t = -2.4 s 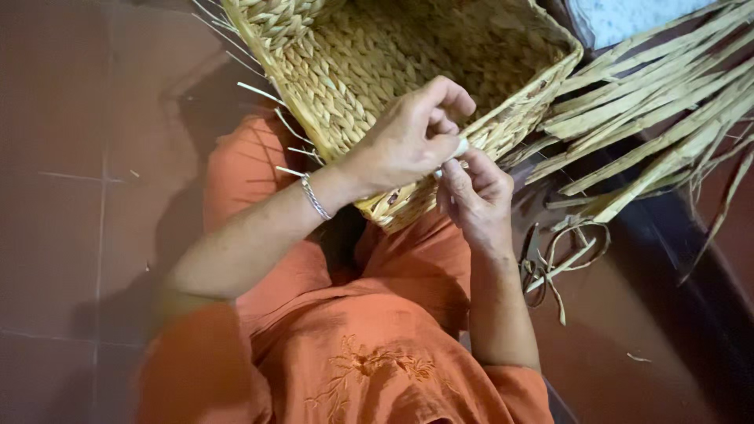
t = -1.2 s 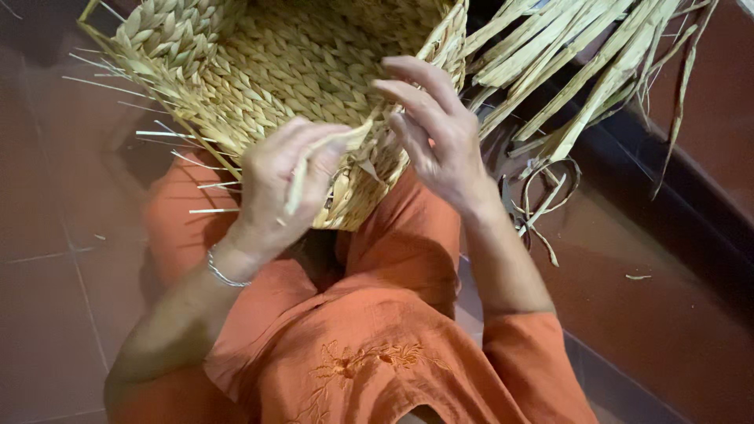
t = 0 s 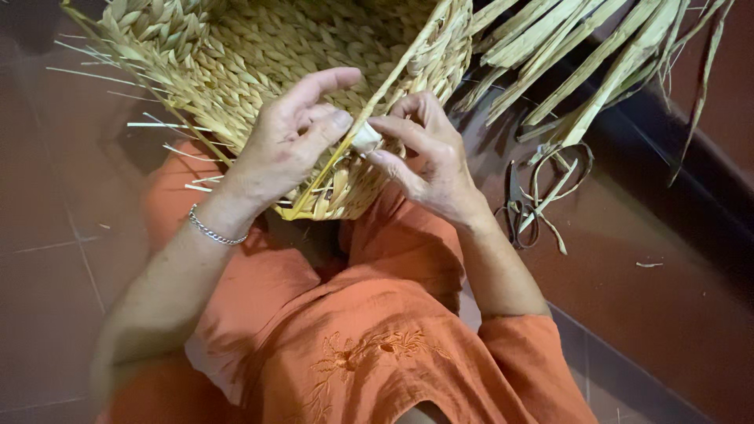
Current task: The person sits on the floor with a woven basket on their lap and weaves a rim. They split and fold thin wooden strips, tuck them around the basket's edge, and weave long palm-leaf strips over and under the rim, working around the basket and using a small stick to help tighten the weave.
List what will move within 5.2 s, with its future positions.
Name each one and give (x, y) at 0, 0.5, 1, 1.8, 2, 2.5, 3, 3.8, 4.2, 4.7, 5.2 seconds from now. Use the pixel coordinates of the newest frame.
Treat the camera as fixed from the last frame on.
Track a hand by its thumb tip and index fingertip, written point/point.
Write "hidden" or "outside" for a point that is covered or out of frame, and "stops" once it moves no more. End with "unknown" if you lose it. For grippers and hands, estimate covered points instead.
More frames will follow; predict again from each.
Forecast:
short pale palm-leaf strip: (365, 137) (371, 147) (363, 152) (324, 96) (353, 127) (368, 138) (362, 160) (350, 158) (353, 159) (356, 157) (302, 126)
left hand: (346, 124)/(355, 77) (350, 160)/(348, 106) (340, 165)/(345, 132) (347, 114)/(338, 107) (351, 127)/(345, 132) (358, 131)/(353, 132) (361, 135)/(359, 136) (336, 158)/(340, 124) (333, 156)/(333, 146) (334, 152)/(334, 146) (286, 109)/(293, 112)
right hand: (372, 157)/(374, 123) (386, 163)/(405, 169) (377, 174)/(387, 180) (379, 135)/(385, 86) (376, 138)/(372, 95) (373, 150)/(387, 141) (362, 169)/(376, 176) (355, 191)/(366, 188) (363, 171)/(372, 174) (366, 172)/(375, 173) (428, 122)/(460, 91)

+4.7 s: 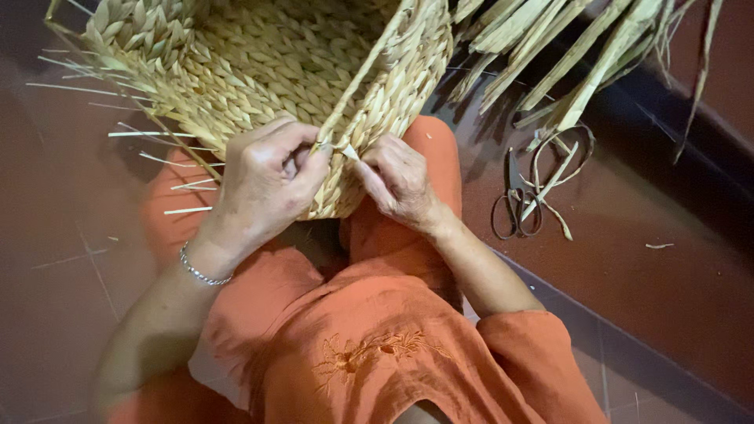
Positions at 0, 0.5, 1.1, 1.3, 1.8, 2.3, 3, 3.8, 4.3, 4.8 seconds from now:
woven rectangular basket: (280, 80) (293, 68) (241, 8) (208, 3) outside outside outside outside outside (194, 2)
short pale palm-leaf strip: (345, 150) (287, 121) (201, 54) (189, 49) (173, 71) (163, 36) (190, 35) (189, 32) (219, 46) (191, 59)
left hand: (321, 146)/(321, 140) (269, 105)/(277, 107) (170, 52)/(171, 20) (154, 45)/(157, 14) (140, 35)/(155, 10) (136, 29)/(165, 30) (175, 51)/(189, 32) (178, 53)/(183, 15) (205, 26)/(197, 27) outside
right hand: (358, 164)/(367, 166) (419, 110)/(450, 76) (377, 64)/outside (358, 49)/(371, 4) (170, 58)/(180, 34) (173, 33)/(199, 46) (188, 44)/(201, 42) (189, 35)/(195, 31) (222, 37)/(183, 11) (222, 52)/(199, 40)

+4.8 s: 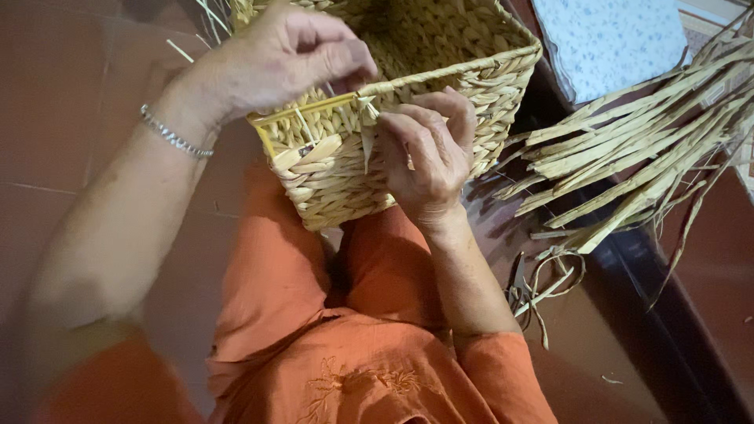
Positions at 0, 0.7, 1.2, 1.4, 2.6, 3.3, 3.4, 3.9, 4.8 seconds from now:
woven rectangular basket: (391, 87) (393, 95) (391, 96) (390, 95) (377, 83) (362, 115) (359, 113) (366, 126) (372, 91)
short pale palm-leaf strip: (366, 120) (365, 144) (359, 141) (356, 142) (343, 118) (303, 127) (295, 126) (291, 141) (337, 115)
long wide palm-leaf strip: (650, 188) (650, 188) (650, 188) (650, 188) (650, 188) (650, 188) (650, 188) (664, 259) (617, 189)
left hand: (365, 70)/(373, 74) (367, 116)/(356, 108) (360, 114)/(382, 88) (354, 112)/(377, 89) (343, 139)/(338, 119) (309, 155)/(309, 147) (293, 155)/(294, 145) (282, 168)/(287, 160) (335, 140)/(339, 127)
right hand: (386, 124)/(388, 114) (375, 154)/(385, 134) (365, 164)/(362, 154) (364, 176)/(358, 158) (370, 187)/(363, 168) (399, 217)/(410, 209) (466, 214)/(469, 204) (574, 244)/(593, 244) (472, 142)/(471, 127)

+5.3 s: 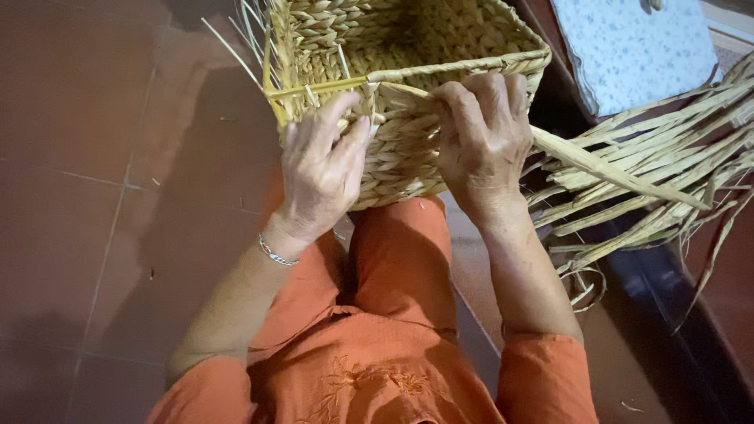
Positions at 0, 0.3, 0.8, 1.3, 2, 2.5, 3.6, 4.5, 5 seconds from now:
long wide palm-leaf strip: (548, 144) (544, 146) (508, 158) (505, 138) (495, 134) (463, 111) (373, 105) (377, 111) (370, 122)
left hand: (368, 135)/(368, 118) (361, 142)/(367, 117) (342, 153)/(349, 123) (345, 137)/(332, 113) (349, 136)/(342, 142) (327, 149)/(308, 163) (217, 223)/(189, 227) (191, 219)/(206, 174) (363, 176)/(371, 135)
right hand: (446, 105)/(442, 95) (429, 101)/(424, 90) (395, 97)/(387, 99) (384, 106)/(382, 106) (354, 94)/(384, 98) (364, 94)/(382, 94) (364, 95)/(389, 100) (450, 125)/(455, 101) (397, 202)/(411, 193)

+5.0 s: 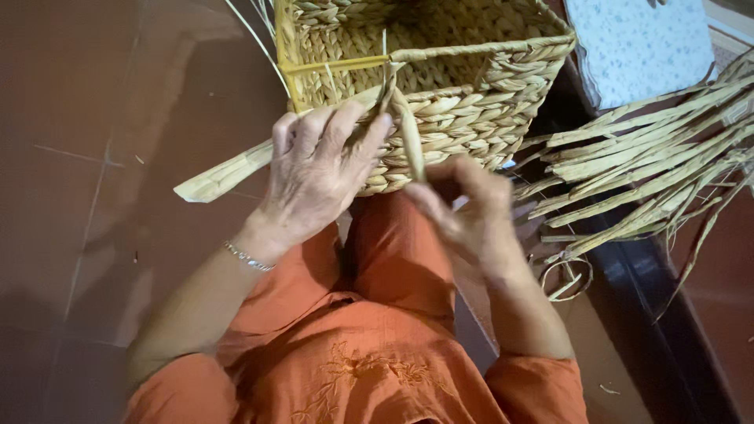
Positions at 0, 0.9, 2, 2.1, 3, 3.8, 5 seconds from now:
woven rectangular basket: (418, 68) (419, 66) (417, 64) (419, 63) (419, 71) (416, 68) (414, 53)
long wide palm-leaf strip: (398, 104) (289, 124) (281, 113) (284, 114) (300, 103) (274, 117) (308, 118)
left hand: (371, 162)/(384, 119) (312, 126)/(302, 88) (282, 124)/(259, 89) (285, 120)/(277, 110) (282, 102)/(281, 86) (232, 119)/(226, 84) (277, 85)/(289, 67)
right hand: (407, 190)/(421, 180) (372, 103)/(360, 83) (349, 122)/(348, 99) (343, 105)/(353, 100) (395, 91)/(382, 72) (321, 132)/(311, 97) (289, 151)/(310, 89)

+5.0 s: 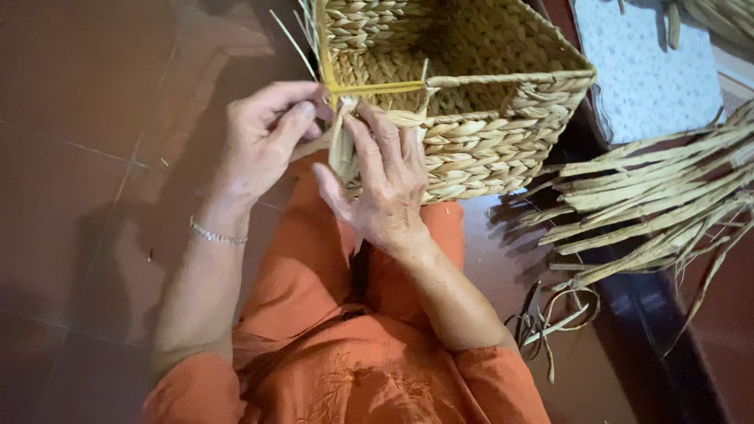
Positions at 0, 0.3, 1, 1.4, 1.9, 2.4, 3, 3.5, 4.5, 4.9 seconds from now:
woven rectangular basket: (448, 82) (449, 84) (447, 88) (448, 95) (442, 99) (441, 100) (447, 92) (446, 105) (446, 101) (458, 85)
long wide palm-leaf strip: (342, 135) (333, 149) (332, 132) (331, 136) (330, 147) (329, 148) (327, 149) (321, 157) (305, 131) (343, 96)
left hand: (314, 103)/(326, 87) (331, 102)/(347, 85) (223, 82)/(217, 82) (264, 109)/(271, 95) (320, 130)/(312, 124) (318, 139)/(316, 144) (315, 140)/(309, 132) (295, 142)/(290, 141) (281, 118)/(283, 105) (261, 133)/(259, 116)
right hand: (321, 165)/(350, 109) (358, 151)/(350, 109) (356, 127)/(352, 107) (356, 134)/(339, 118) (434, 99)/(436, 78) (432, 90)/(441, 82) (333, 126)/(347, 114) (320, 123)/(334, 120) (322, 144)/(332, 121) (381, 108)/(382, 101)

